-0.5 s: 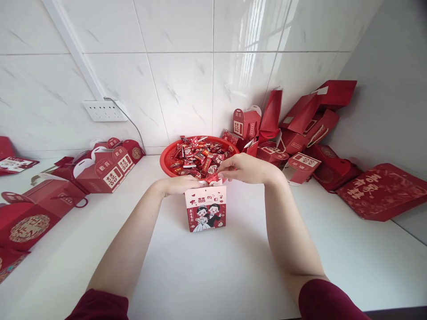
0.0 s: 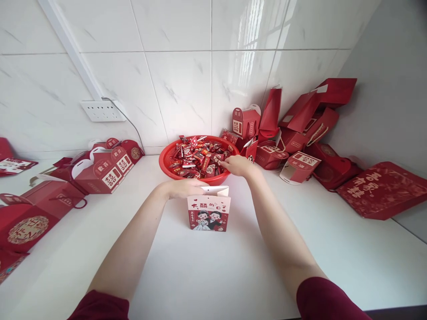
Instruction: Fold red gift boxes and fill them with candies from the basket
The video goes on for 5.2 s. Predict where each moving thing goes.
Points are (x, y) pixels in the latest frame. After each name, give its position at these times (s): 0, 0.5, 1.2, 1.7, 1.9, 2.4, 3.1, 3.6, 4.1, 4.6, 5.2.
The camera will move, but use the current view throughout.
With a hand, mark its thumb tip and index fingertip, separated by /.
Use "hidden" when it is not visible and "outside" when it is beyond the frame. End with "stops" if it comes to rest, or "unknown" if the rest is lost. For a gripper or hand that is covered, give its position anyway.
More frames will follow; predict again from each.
white candy packet with red hearts: hidden hidden (216, 165) (209, 154) (202, 154) (206, 157) (205, 160) (211, 158) (226, 155) (218, 170) hidden
left hand: (209, 196)/(214, 197) (207, 191)/(213, 189) (204, 191)/(213, 190) (209, 163)/(207, 159) (201, 156)/(197, 163) (205, 166)/(208, 169) (203, 167)/(200, 175) (199, 172)/(199, 172) (201, 191)/(205, 189) (202, 199)/(209, 186) (181, 169)/(186, 167)
right hand: (220, 162)/(226, 170) (207, 171)/(214, 174) (218, 165)/(218, 166) (212, 150)/(216, 154) (205, 158)/(209, 161) (204, 167)/(208, 174) (201, 162)/(210, 171) (208, 162)/(208, 155) (234, 159)/(227, 152) (221, 175)/(213, 174) (218, 159)/(216, 163)

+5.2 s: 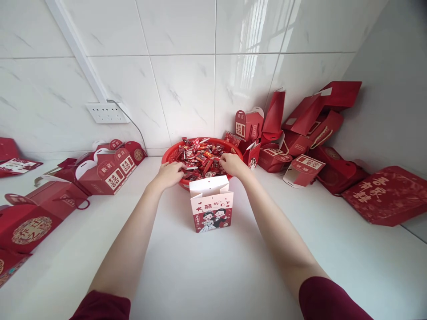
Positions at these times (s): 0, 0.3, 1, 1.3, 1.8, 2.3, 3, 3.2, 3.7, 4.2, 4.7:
gift box with cartoon wedding couple: (212, 209) (212, 209) (212, 209) (212, 209) (213, 210) (219, 213) (215, 215) (214, 215) (209, 211) (206, 209) (204, 210)
red wrapped candy packet: hidden hidden hidden hidden hidden (220, 157) (220, 199) (220, 191) hidden hidden hidden
left hand: (184, 171)/(189, 169) (185, 174)/(189, 167) (182, 173)/(185, 174) (183, 173)/(187, 173) (212, 195)/(217, 193) (215, 219)/(225, 199) unknown
right hand: (221, 161)/(220, 165) (217, 170)/(220, 160) (215, 167)/(214, 164) (216, 165)/(214, 167) (218, 163)/(216, 166) (221, 152)/(219, 154) (222, 188)/(221, 191) (220, 190)/(217, 193) (227, 191)/(217, 180) (217, 194)/(218, 189) (217, 197)/(221, 193)

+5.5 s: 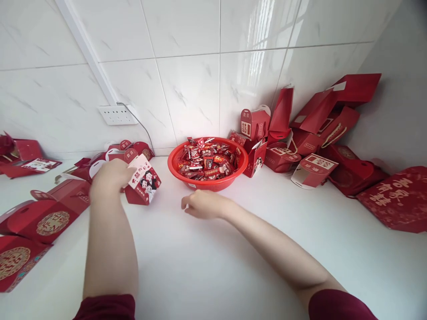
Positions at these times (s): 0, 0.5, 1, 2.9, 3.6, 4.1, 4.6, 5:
gift box with cartoon wedding couple: (167, 171) (154, 158) (154, 151) stops
red floral gift box with gold characters: (398, 199) (398, 199) (398, 199) hidden (227, 224) (227, 214) stops
right hand: (189, 210)/(185, 210) (169, 238)/(164, 236) (169, 236)/(162, 235) unknown

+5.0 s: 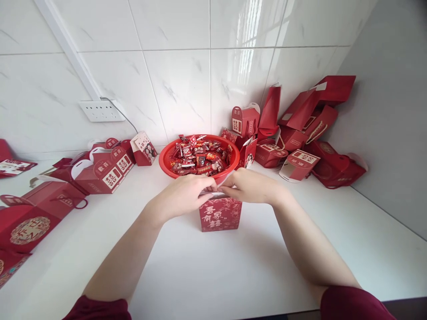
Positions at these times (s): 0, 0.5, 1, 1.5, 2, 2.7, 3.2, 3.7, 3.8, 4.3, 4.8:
red floral gift box with gold characters: (220, 212) (217, 209) (216, 211) (213, 209) (211, 207) (215, 202) (217, 204) (217, 205) (216, 204) stops
red candy packet with gold ends: hidden hidden hidden hidden hidden (226, 151) (228, 146) (218, 164) (213, 162) (206, 157) (205, 153)
left hand: (213, 193)/(214, 196) (209, 188)/(218, 194) (210, 221)/(227, 200) (198, 205)/(221, 192) (199, 194)/(221, 184) (212, 182)/(225, 183) (218, 194)/(228, 182) (219, 197)/(227, 175) (220, 187)/(223, 169) (211, 167)/(213, 169) (201, 160)/(201, 165)
right hand: (225, 189)/(228, 199) (227, 185)/(223, 194) (227, 194)/(221, 191) (226, 191)/(217, 183) (236, 150)/(231, 148) (230, 150)/(225, 149) (239, 138)/(236, 139) (229, 151)/(227, 151) (227, 148)/(226, 148) (213, 161)/(214, 150) (209, 152)/(214, 146)

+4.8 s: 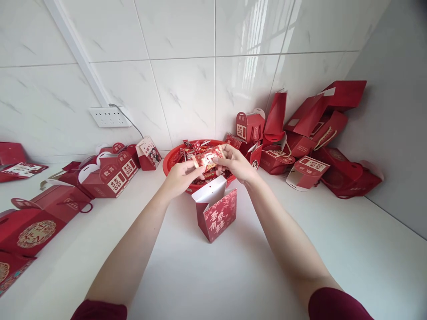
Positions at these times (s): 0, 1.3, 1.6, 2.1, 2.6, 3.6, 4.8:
red floral gift box with gold characters: (217, 212) (217, 212) (217, 212) (215, 215) (214, 212) (210, 206) (212, 211)
dark red candy packet with white edges: hidden (222, 154) (206, 162) (237, 154) (217, 181) hidden hidden
red and white candy packet: hidden hidden hidden hidden hidden (192, 164) (220, 166)
left hand: (205, 168)/(205, 172) (191, 167)/(185, 172) (203, 169)/(199, 174) (202, 191)/(194, 199) unknown
right hand: (214, 159)/(218, 153) (222, 155)/(227, 145) (209, 157)/(207, 162) (229, 159)/(234, 151) (216, 183)/(209, 181) (225, 172)/(223, 174) (223, 170)/(224, 170)

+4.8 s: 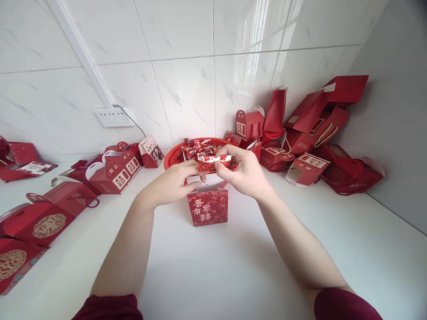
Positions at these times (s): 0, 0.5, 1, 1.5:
red floral gift box with gold characters: (208, 204) (214, 220) (207, 205) (207, 203)
red and white candy packet: (214, 162) (226, 145) (230, 144) (224, 149)
left hand: (202, 182)/(204, 182) (209, 232)/(224, 198) (204, 180)/(212, 175) (204, 192)/(211, 183)
right hand: (217, 165)/(218, 165) (229, 149)/(235, 154) (234, 143)/(232, 142) (231, 145)/(232, 148)

